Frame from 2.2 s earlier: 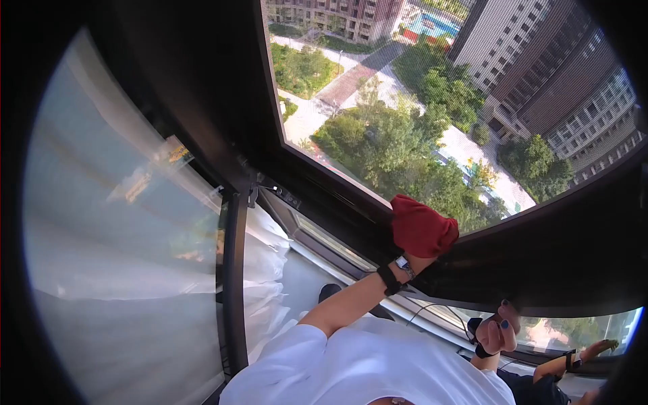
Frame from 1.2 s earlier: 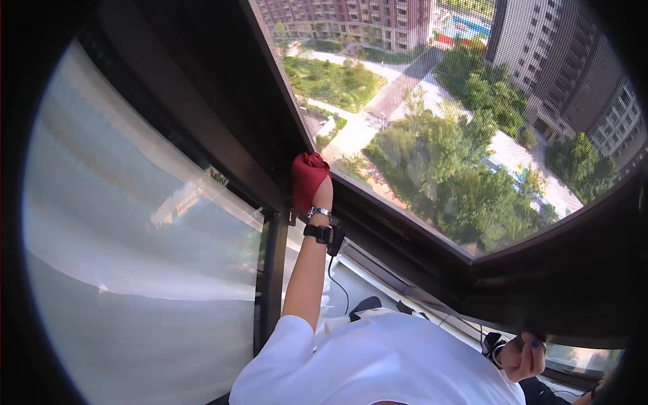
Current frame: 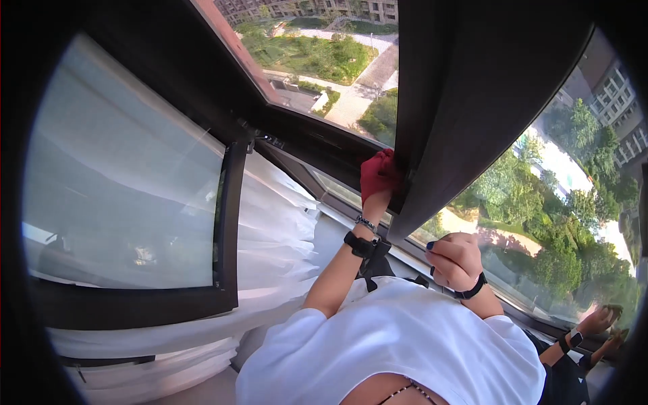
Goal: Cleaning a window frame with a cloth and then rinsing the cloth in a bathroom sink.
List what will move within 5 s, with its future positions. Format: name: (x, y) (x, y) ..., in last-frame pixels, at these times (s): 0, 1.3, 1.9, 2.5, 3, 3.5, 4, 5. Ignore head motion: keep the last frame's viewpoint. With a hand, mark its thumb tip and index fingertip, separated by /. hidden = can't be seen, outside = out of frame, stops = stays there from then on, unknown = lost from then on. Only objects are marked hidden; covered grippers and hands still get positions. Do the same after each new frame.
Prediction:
red cloth: (379, 173) (325, 175) (314, 198) (327, 184) (341, 214) (329, 218) (305, 211) (388, 224)
left hand: (398, 167)/(400, 165) (322, 169)/(318, 167) (326, 198)/(326, 180) (317, 192)/(321, 177) (342, 216)/(344, 211) (348, 220)/(350, 214) (314, 214)/(319, 208) (399, 237)/(396, 226)
right hand: (432, 252)/(430, 253) (385, 244)/(375, 244) (354, 213)/(353, 197) (280, 326)/(309, 302) (381, 219)/(381, 211) (355, 222)/(336, 205) (332, 217)/(328, 209) (392, 228)/(389, 215)

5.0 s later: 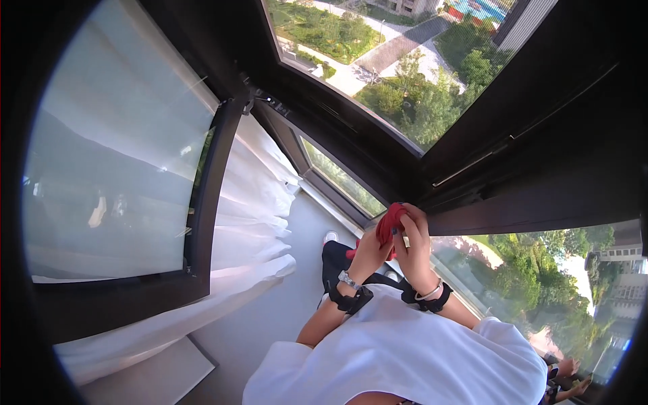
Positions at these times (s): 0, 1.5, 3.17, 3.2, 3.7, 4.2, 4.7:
red cloth: (390, 225) (306, 158) (321, 144) (316, 139) (293, 124) (308, 191) (296, 159)
left hand: (396, 239)/(394, 226) (316, 164)/(295, 155) (324, 178)/(316, 173) (320, 175)/(311, 169) (306, 154)/(292, 145) (309, 154)/(293, 143) (302, 170)/(295, 163)
right hand: (397, 231)/(398, 217) (318, 157)/(318, 147) (316, 172)/(325, 152) (310, 168)/(318, 147) (292, 143)/(295, 129) (288, 131)/(287, 123) (306, 150)/(308, 146)

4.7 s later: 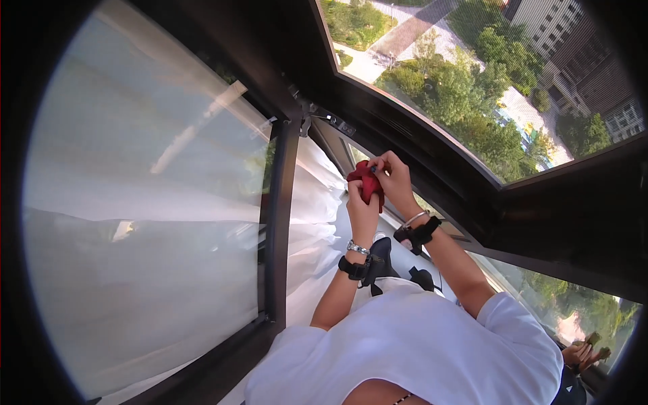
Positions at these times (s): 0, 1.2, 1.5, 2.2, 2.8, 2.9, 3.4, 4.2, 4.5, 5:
red cloth: (367, 181) (475, 298) (448, 284) (452, 296) (467, 316) (465, 315) (450, 328) (320, 380) (346, 397) outside
dark-framed glass window sash: (152, 202) (142, 164) (123, 171) (114, 143) (139, 80) (187, 67) outside hidden hidden hidden
left hand: (374, 193)/(366, 185) (231, 357)/(210, 354) (214, 368)/(190, 363) (199, 347)/(200, 328) (339, 357)/(336, 327) (399, 330)/(399, 303) (488, 226)/(507, 199) (391, 365)/(391, 376) (386, 388)/(389, 399) outside
right hand: (377, 171)/(380, 168) (469, 298)/(468, 295) (460, 295)/(461, 284) (458, 304)/(458, 293) (469, 322)/(471, 314) (466, 322)/(469, 315) (449, 339)/(453, 335) (322, 381)/(323, 381) (341, 397)/(348, 404) outside

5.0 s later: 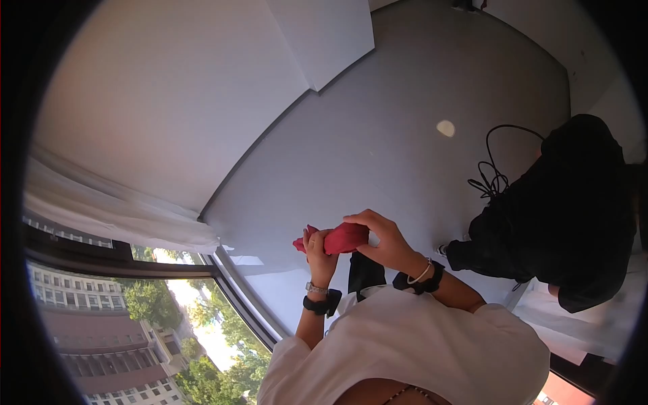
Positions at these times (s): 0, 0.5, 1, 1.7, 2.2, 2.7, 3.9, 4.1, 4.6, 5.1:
red cloth: (339, 239) (303, 244) (315, 189) (359, 87) (378, 76) (388, 43) outside outside outside outside
left hand: (337, 243)/(331, 232) (303, 245)/(296, 245) (319, 188)/(310, 189) (362, 82)/(356, 84) (372, 72)/(366, 75) (387, 42)/(385, 44) outside/(418, 0) outside outside outside
right hand: (359, 244)/(348, 219) (445, 252)/(443, 247) (448, 159)/(448, 157) (449, 174)/(446, 177) (478, 99)/(478, 100) (486, 52)/(484, 54) (479, 22)/(479, 24) (481, 30)/(482, 32) outside outside

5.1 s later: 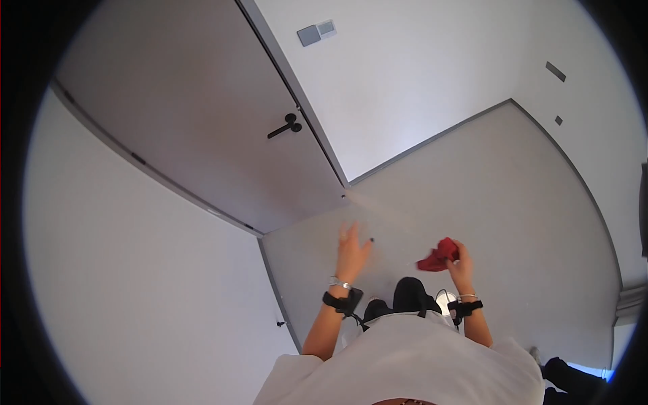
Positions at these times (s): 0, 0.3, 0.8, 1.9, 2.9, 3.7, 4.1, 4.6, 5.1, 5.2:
red cloth: (439, 255) (485, 257) (450, 194) (402, 174) (339, 101) (295, 84) (300, 66) (299, 67) (302, 48) (307, 49)
gray door with black handle: (197, 106) (197, 106) (193, 127) (249, 151) (225, 151) (216, 118) hidden hidden hidden hidden
left hand: (370, 243)/(358, 222) (310, 182)/(298, 166) (281, 151)/(276, 159) (269, 161)/(263, 165) (251, 165)/(250, 170) (259, 123)/(260, 122) (291, 68)/(291, 67) (295, 64)/(297, 64) (298, 44)/(298, 46) (302, 43)/(302, 45)
right hand: (450, 259)/(456, 241) (483, 260)/(495, 251) (460, 206)/(469, 195) (408, 175)/(406, 167) (343, 102)/(339, 97) (295, 83)/(294, 82) (302, 63)/(299, 63) (302, 62)/(302, 64) (306, 53)/(309, 51) (311, 52)/(314, 50)

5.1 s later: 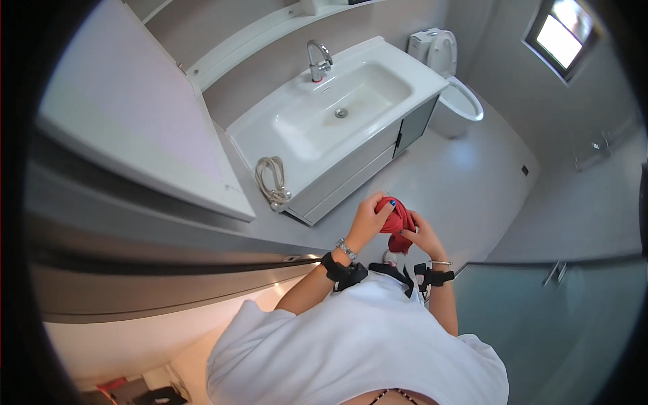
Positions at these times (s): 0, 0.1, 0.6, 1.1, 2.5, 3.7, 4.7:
red cloth: (396, 220) (396, 213) (379, 273) (314, 398) (351, 313) (334, 227) (383, 237)
chrome faucet lever: (326, 66) (326, 66) (326, 66) (326, 66) (326, 66) (326, 66) (310, 147)
left hand: (393, 212)/(388, 215) (389, 196)/(385, 201) (360, 258)/(360, 254) (308, 394)/(308, 386) (310, 315)/(282, 301) (306, 248)/(313, 236) (352, 253)/(359, 243)
right hand: (405, 238)/(403, 222) (402, 219)/(401, 206) (409, 219)/(404, 211) (334, 306)/(310, 304) (353, 231)/(345, 233) (329, 219)/(322, 220) (303, 136)/(301, 127)

